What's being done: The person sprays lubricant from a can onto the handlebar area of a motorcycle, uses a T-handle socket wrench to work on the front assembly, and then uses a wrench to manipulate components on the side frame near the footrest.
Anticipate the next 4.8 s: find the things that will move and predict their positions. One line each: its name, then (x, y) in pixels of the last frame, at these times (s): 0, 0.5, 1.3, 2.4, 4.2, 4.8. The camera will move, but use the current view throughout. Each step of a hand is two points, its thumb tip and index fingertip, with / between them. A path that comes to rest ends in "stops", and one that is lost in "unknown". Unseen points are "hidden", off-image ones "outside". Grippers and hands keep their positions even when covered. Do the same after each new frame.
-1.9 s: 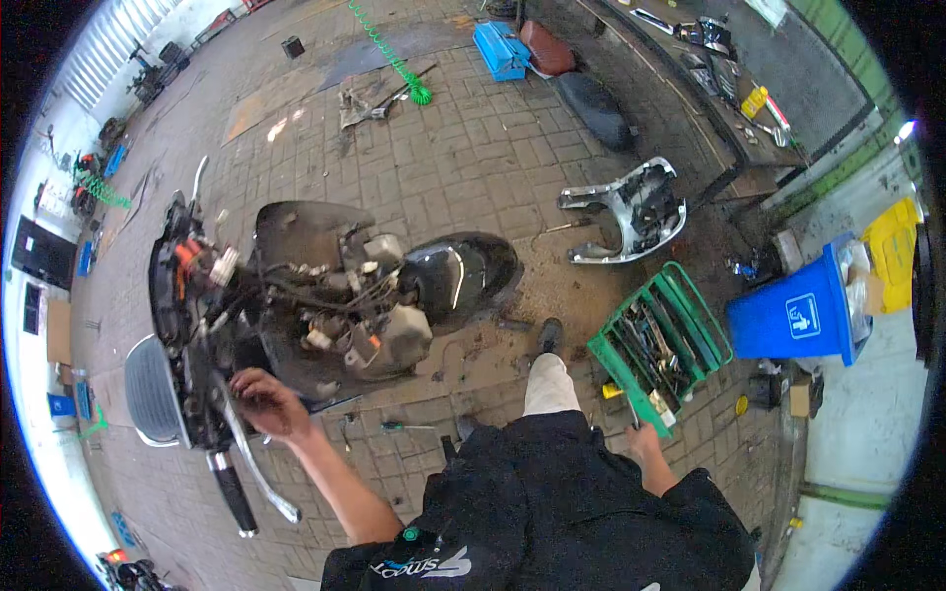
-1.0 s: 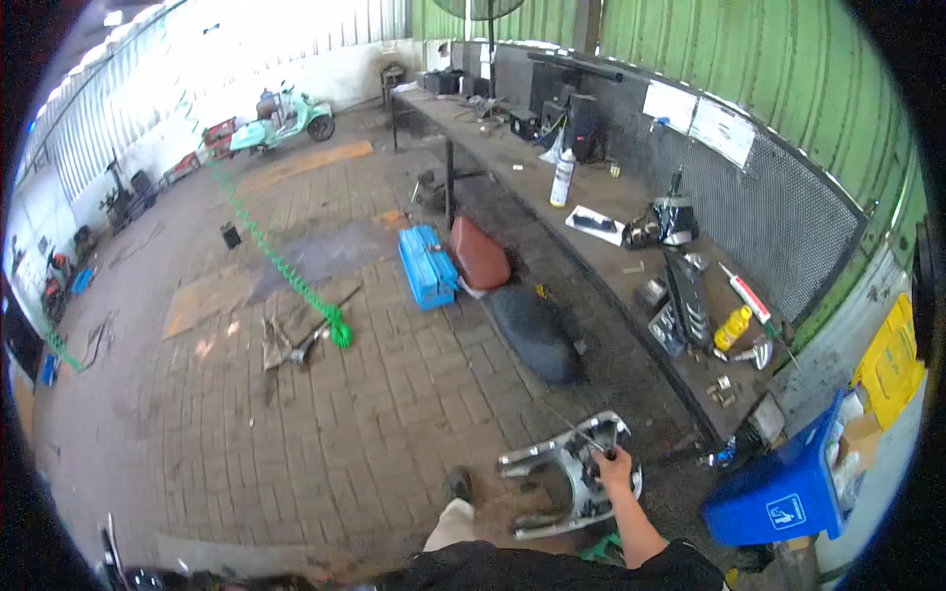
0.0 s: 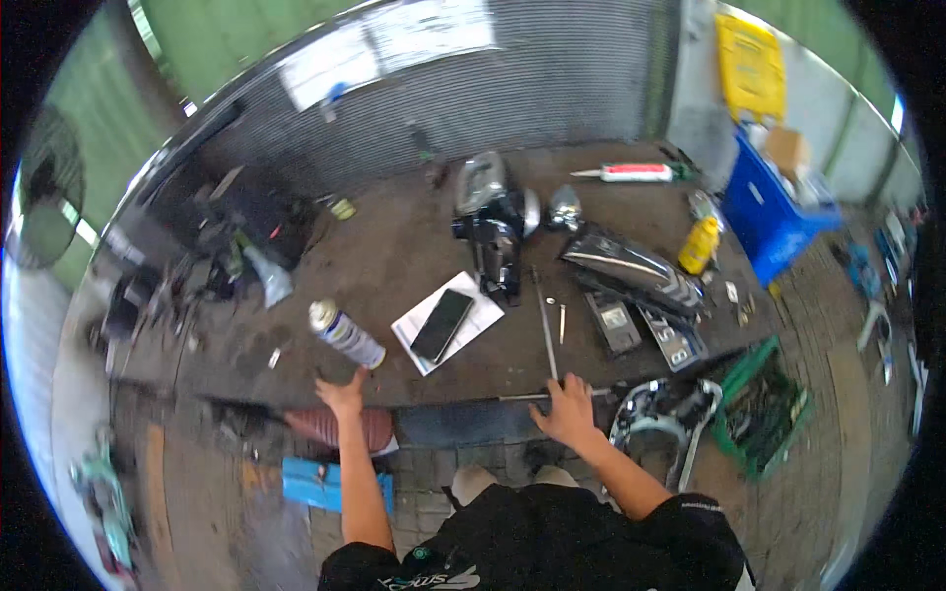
blue and yellow lubricant spray can: (347, 335) (445, 344) hidden hidden hidden hidden
left hand: (367, 371)/(319, 367) (463, 380)/(449, 343) outside outside/(771, 582) outside/(771, 581) (761, 587)/(765, 574)
right hand: (536, 409)/(552, 386) (526, 467)/(574, 430) unknown

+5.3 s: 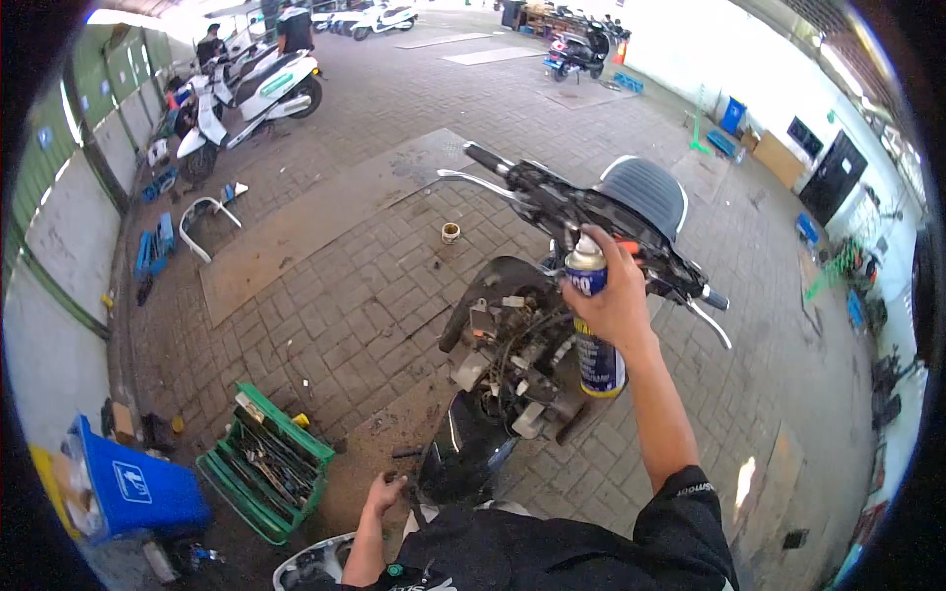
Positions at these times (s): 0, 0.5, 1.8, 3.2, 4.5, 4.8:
blue and yellow lubricant spray can: (594, 321) (585, 255) (576, 240) (576, 234) (633, 381) (656, 487)
left hand: (408, 480)/(393, 473) (366, 517)/(361, 519) (348, 380)/(334, 371) (484, 196)/(507, 153) (487, 179)/(510, 153) (474, 186)/(501, 154)
right hand: (576, 281)/(596, 228) (550, 222)/(552, 178) (539, 205)/(544, 169) (544, 212)/(542, 171) (637, 361)/(669, 317) (670, 466)/(702, 440)

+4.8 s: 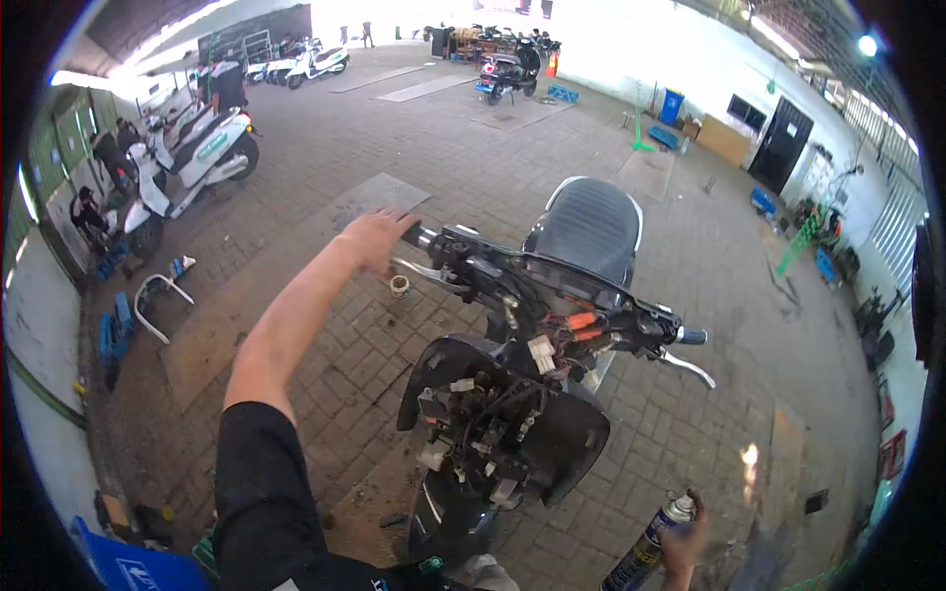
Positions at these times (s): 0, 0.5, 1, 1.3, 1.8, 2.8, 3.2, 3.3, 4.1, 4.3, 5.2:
T-handle socket wrench: hidden hidden hidden hidden hidden hidden hidden hidden hidden outside (357, 522)
blue and yellow lubricant spray can: (647, 550) (680, 493) outside outside outside hidden hidden hidden hidden hidden hidden
left hand: (390, 262)/(414, 219) (391, 295)/(403, 221) outside/(466, 587) outside outside unknown
right hand: (660, 529)/(691, 491) (666, 499)/(685, 453) (630, 429)/(645, 367) (674, 361)/(678, 307) (677, 346)/(674, 307) outside unknown

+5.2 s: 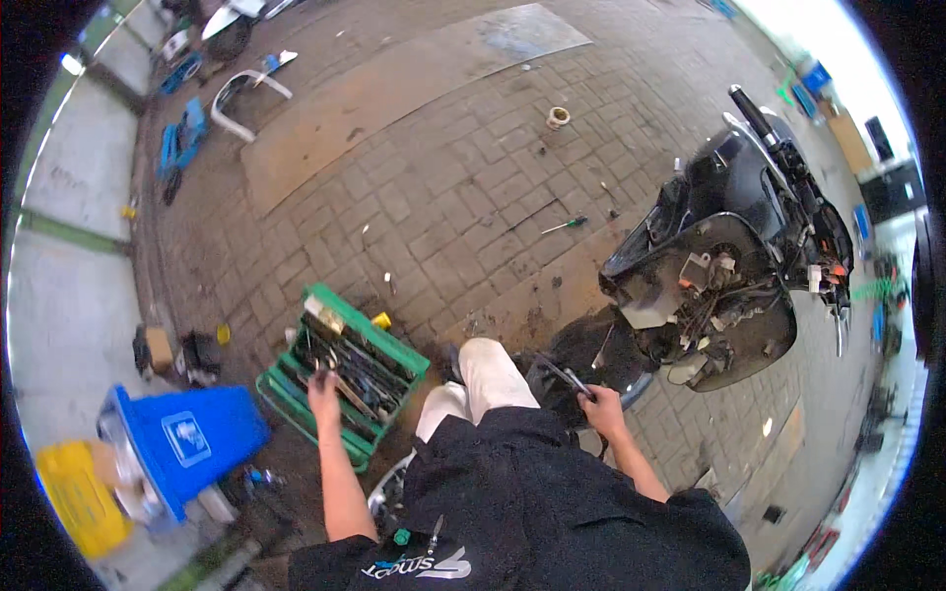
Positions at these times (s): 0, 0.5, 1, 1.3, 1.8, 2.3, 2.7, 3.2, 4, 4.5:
T-handle socket wrench: (562, 374) (564, 344) hidden hidden hidden (460, 371) (750, 328) (859, 249) (866, 200) (870, 182)
small silver combination wrench: hidden hidden (649, 229) (649, 229) (652, 236) (682, 218) (728, 188) (740, 181) (736, 177) (738, 169)
left hand: (332, 379)/(328, 376) (450, 173)/(444, 172) (614, 240)/(619, 246) (630, 250)/(638, 255) (640, 249)/(643, 252) (668, 216)/(675, 223) (741, 200)/(745, 212) (750, 205)/(753, 213) stops
right hand: (583, 396)/(584, 391) (551, 366)/(552, 377) (541, 331)/(531, 342) (504, 301)/(491, 310) (454, 262)/(440, 269) (456, 334)/(444, 346) (723, 375)/(722, 397) (894, 277)/(913, 286) unknown

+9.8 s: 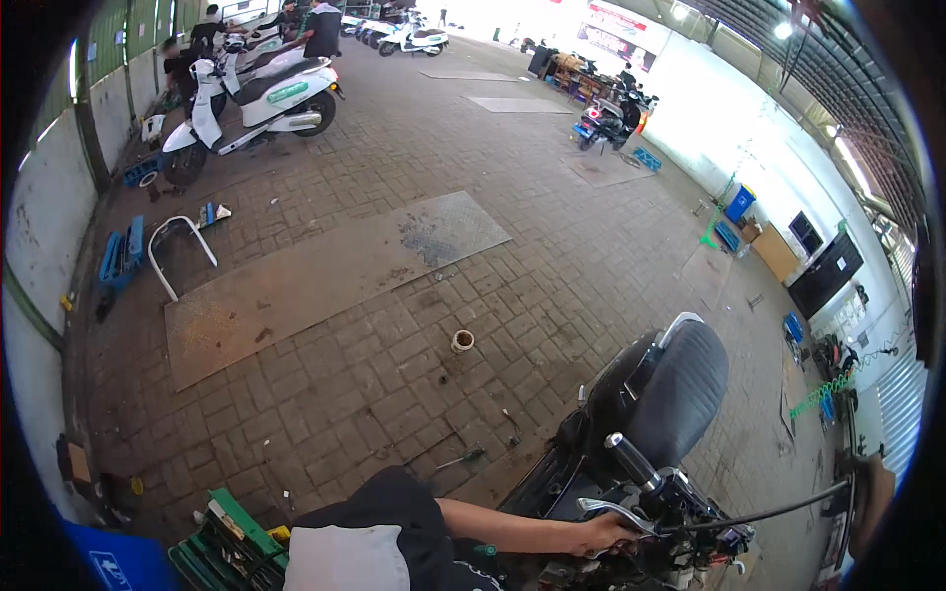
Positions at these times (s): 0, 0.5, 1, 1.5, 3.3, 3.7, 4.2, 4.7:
small silver combination wrench: hidden hidden hidden hidden hidden (603, 563) (589, 569) (575, 575)
left hand: (641, 536)/(645, 538) (639, 538)/(647, 536) (637, 537)/(642, 537) (639, 532)/(645, 534) (635, 546)/(636, 546) (631, 544)/(634, 543) (632, 546)/(634, 543) (593, 575)/(606, 574)

